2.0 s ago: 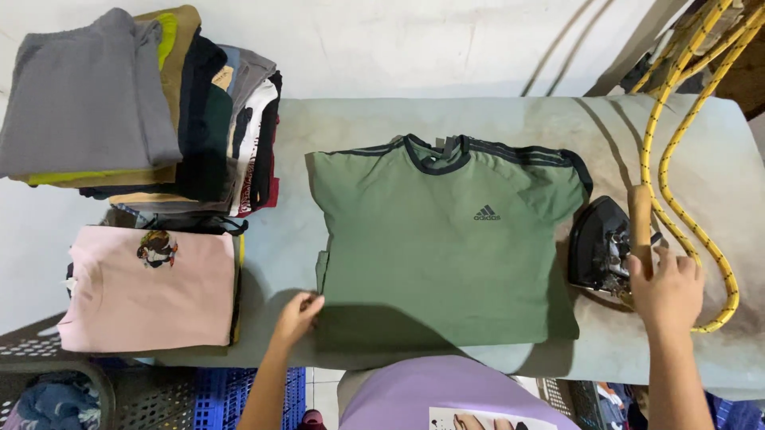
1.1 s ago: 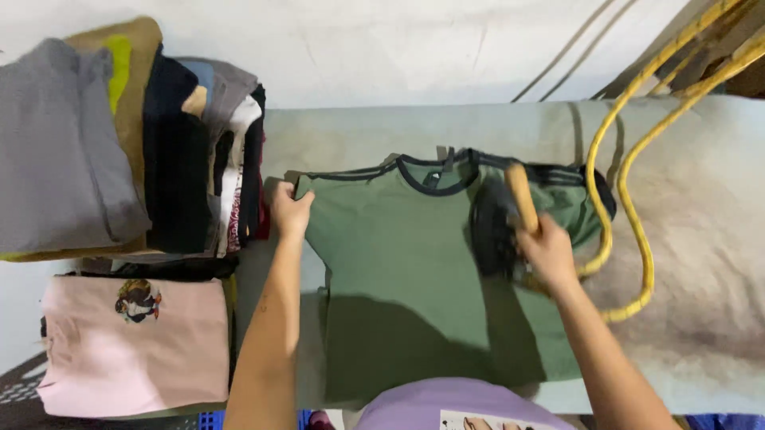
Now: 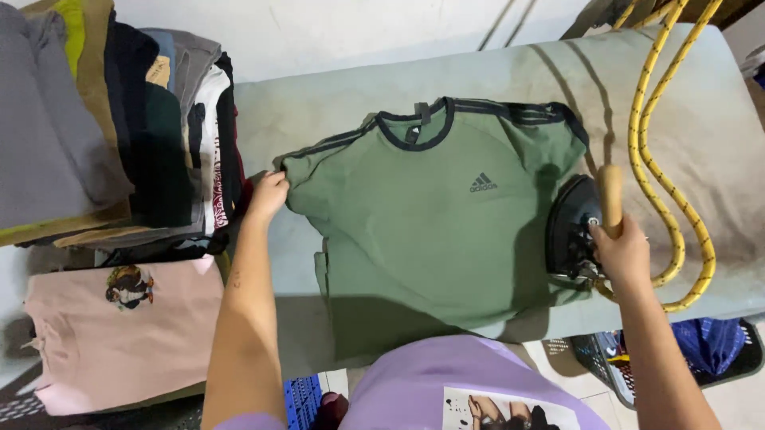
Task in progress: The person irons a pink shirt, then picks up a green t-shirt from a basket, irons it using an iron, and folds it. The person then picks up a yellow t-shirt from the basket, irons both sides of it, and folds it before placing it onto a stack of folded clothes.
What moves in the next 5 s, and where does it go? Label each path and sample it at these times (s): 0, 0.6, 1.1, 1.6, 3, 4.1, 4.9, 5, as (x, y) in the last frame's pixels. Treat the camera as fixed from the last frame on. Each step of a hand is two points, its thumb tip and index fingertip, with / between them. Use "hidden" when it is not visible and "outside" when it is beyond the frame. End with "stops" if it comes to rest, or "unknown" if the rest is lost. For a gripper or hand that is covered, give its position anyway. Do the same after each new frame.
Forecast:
green t-shirt: (436, 227) (450, 216) (452, 240) (438, 223) (485, 209) (470, 132) (441, 204) (440, 191)
black iron with wooden handle: (586, 229) (384, 249) (352, 183) (406, 299) (719, 271) stops
left hand: (286, 183)/(291, 177) (276, 165)/(271, 175) (274, 188)/(270, 181) (272, 203)/(275, 205) (266, 275)/(255, 246) (211, 226)/(204, 218) (312, 293)/(307, 292) (306, 251)/(296, 248)
right hand: (590, 228)/(604, 227) (414, 258)/(398, 218) (370, 175)/(373, 133) (410, 308)/(391, 264) (692, 221)/(696, 204) (686, 162)/(680, 160) (574, 294)/(559, 284) (566, 251)/(553, 247)

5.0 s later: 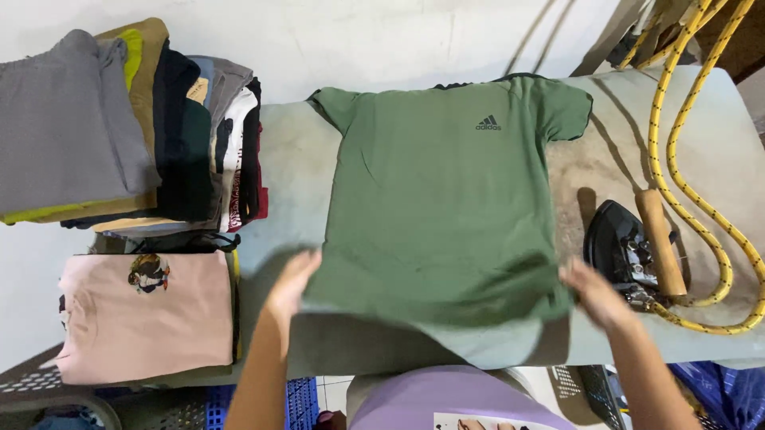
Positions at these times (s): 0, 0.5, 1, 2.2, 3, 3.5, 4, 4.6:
green t-shirt: (440, 203) (471, 106) (435, 193) (426, 196) (426, 196) (426, 196) (426, 196) (475, 198)
black iron with wooden handle: (631, 251) (631, 251) (631, 251) (552, 204) (379, 110) (335, 250) (571, 246) (661, 212)
left hand: (315, 253)/(307, 251) (235, 145)/(253, 152) (314, 265)/(313, 280) (320, 192)/(318, 209) (339, 158)/(331, 161) (270, 300)/(271, 309) (317, 289)/(308, 285) (443, 307)/(434, 302)
right hand: (565, 270)/(553, 266) (699, 89)/(684, 85) (569, 289)/(565, 279) (585, 233)/(588, 221) (419, 149)/(423, 125) (351, 274)/(342, 247) (589, 241)/(586, 236) (526, 282)/(508, 309)

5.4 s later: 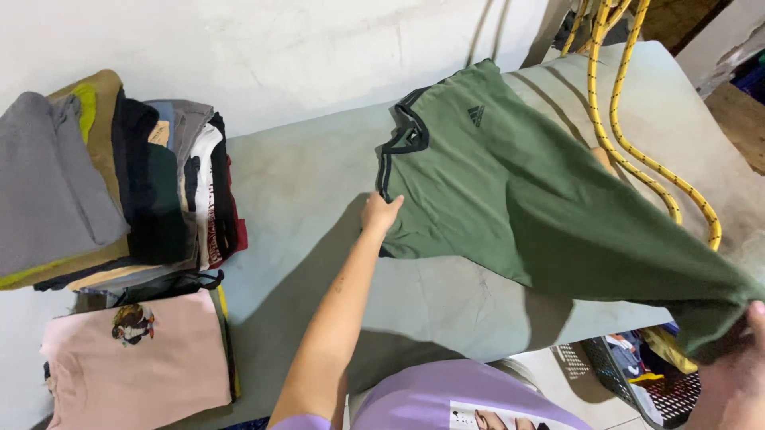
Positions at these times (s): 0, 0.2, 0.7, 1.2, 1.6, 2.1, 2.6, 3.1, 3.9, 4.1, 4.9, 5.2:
green t-shirt: (538, 203) (528, 202) (442, 270) (424, 153) (428, 236) (430, 238) (426, 245) (428, 248) (393, 81) (385, 94) (424, 234) (430, 235)
black iron with wooden handle: (606, 164) (606, 164) (606, 164) (606, 164) (606, 164) (592, 192) (612, 174) stops
left hand: (399, 196)/(382, 194) (371, 198)/(379, 206) (201, 271)/(208, 268) (93, 288)/(95, 257) (268, 358)/(264, 357) (263, 271)/(258, 267) (269, 218)/(252, 209) (253, 208)/(247, 203) (46, 80)/(3, 70) (42, 131)/(14, 134) (263, 332)/(249, 321) (305, 312)/(292, 291)
right hand: (753, 308)/(730, 287) (734, 304)/(723, 293) (657, 197)/(649, 186) unknown

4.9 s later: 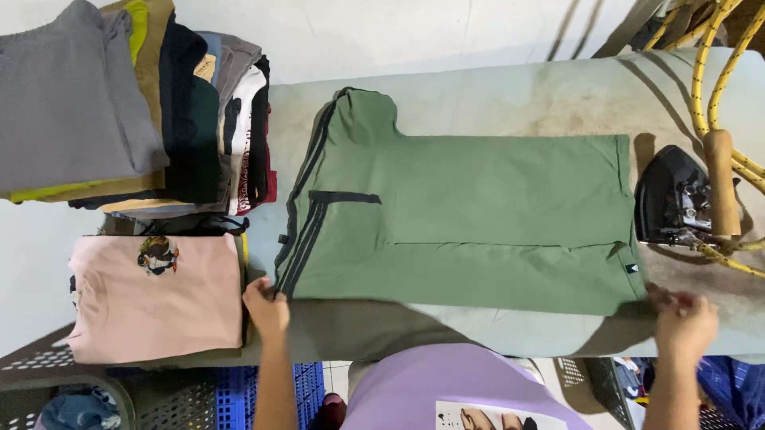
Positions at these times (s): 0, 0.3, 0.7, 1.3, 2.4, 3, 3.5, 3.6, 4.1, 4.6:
green t-shirt: (460, 221) (466, 224) (469, 211) (470, 220) (476, 217) (467, 237) (477, 244) (478, 248) (465, 238) (461, 239)
left hand: (282, 290)/(270, 277) (328, 277)/(319, 254) (347, 244)/(340, 224) (326, 221)/(318, 210) (312, 174)/(307, 172) (334, 129)/(328, 125) (318, 191)/(317, 178) (322, 217)/(322, 206) (330, 238)/(335, 216) (311, 245)/(313, 237)
right hand: (671, 297)/(671, 298) (589, 274)/(602, 248) (433, 255)/(434, 225) (392, 225)/(394, 214) (511, 198)/(516, 176) (615, 167)/(613, 151) (673, 257)/(668, 246) (669, 273)/(661, 263) (490, 219)/(486, 203) (386, 224)/(381, 211)

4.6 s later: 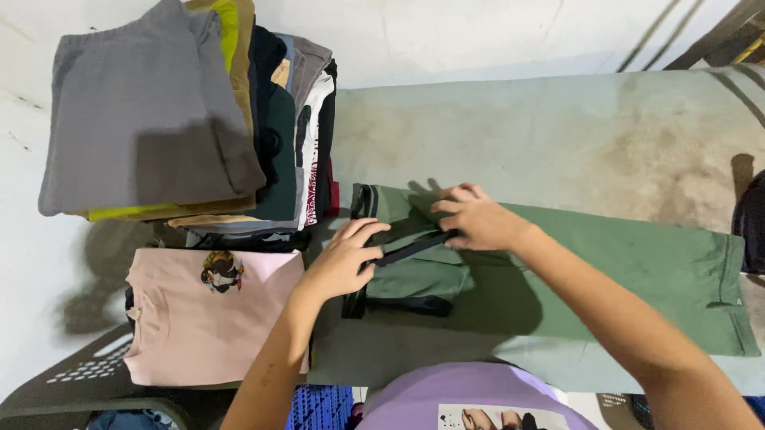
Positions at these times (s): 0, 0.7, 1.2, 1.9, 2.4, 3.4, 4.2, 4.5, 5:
green t-shirt: (544, 272) (550, 271) (553, 270) (553, 263) (545, 257) (534, 262) (438, 248) (443, 252) (464, 236)
left hand: (374, 268)/(377, 260) (392, 208)/(379, 194) (392, 210)/(389, 203) (401, 197)/(390, 188) (382, 200)/(368, 199) (453, 251)/(452, 221) (362, 229)/(373, 217) (355, 246)/(343, 226) (410, 212)/(429, 208)
right hand: (452, 247)/(447, 232) (450, 216)/(461, 202) (419, 251)/(401, 234) (433, 236)/(424, 219) (439, 219)/(438, 190) (678, 261)/(703, 254) (496, 246)/(512, 214) (516, 257)/(535, 239) (492, 334)/(454, 302)

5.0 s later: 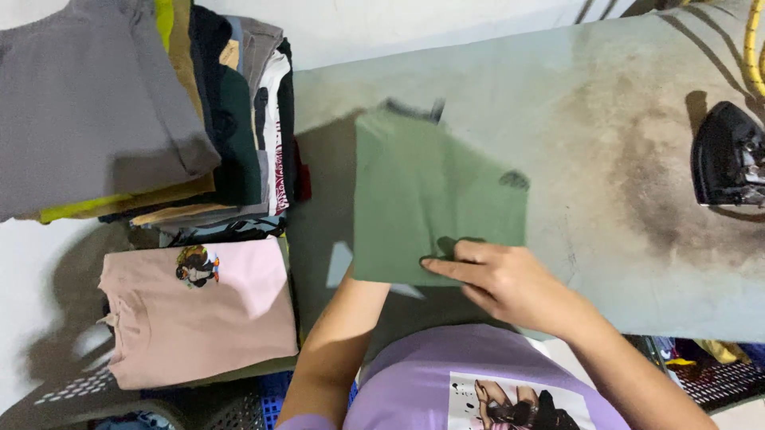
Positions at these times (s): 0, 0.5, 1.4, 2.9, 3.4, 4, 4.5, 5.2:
green t-shirt: (436, 203) (465, 199) (465, 199) (465, 199) (465, 199) (502, 212) (453, 289) (212, 270)
black iron with wooden handle: (729, 155) (729, 155) (620, 211) (449, 231) (599, 218) (597, 204) stops
left hand: (386, 188)/(405, 183) (399, 231)/(403, 218) (411, 280)/(401, 279) (403, 303)/(400, 289) (412, 271)/(403, 274) (452, 277)/(470, 278) (390, 272)/(418, 261) (69, 311)/(118, 281)
right hand: (466, 290)/(427, 262) (598, 218)/(602, 208) (647, 217)/(654, 210) (452, 234)/(460, 197) (621, 213)/(644, 183) (533, 243)/(510, 241) (512, 307)/(486, 296) (292, 245)/(290, 226)

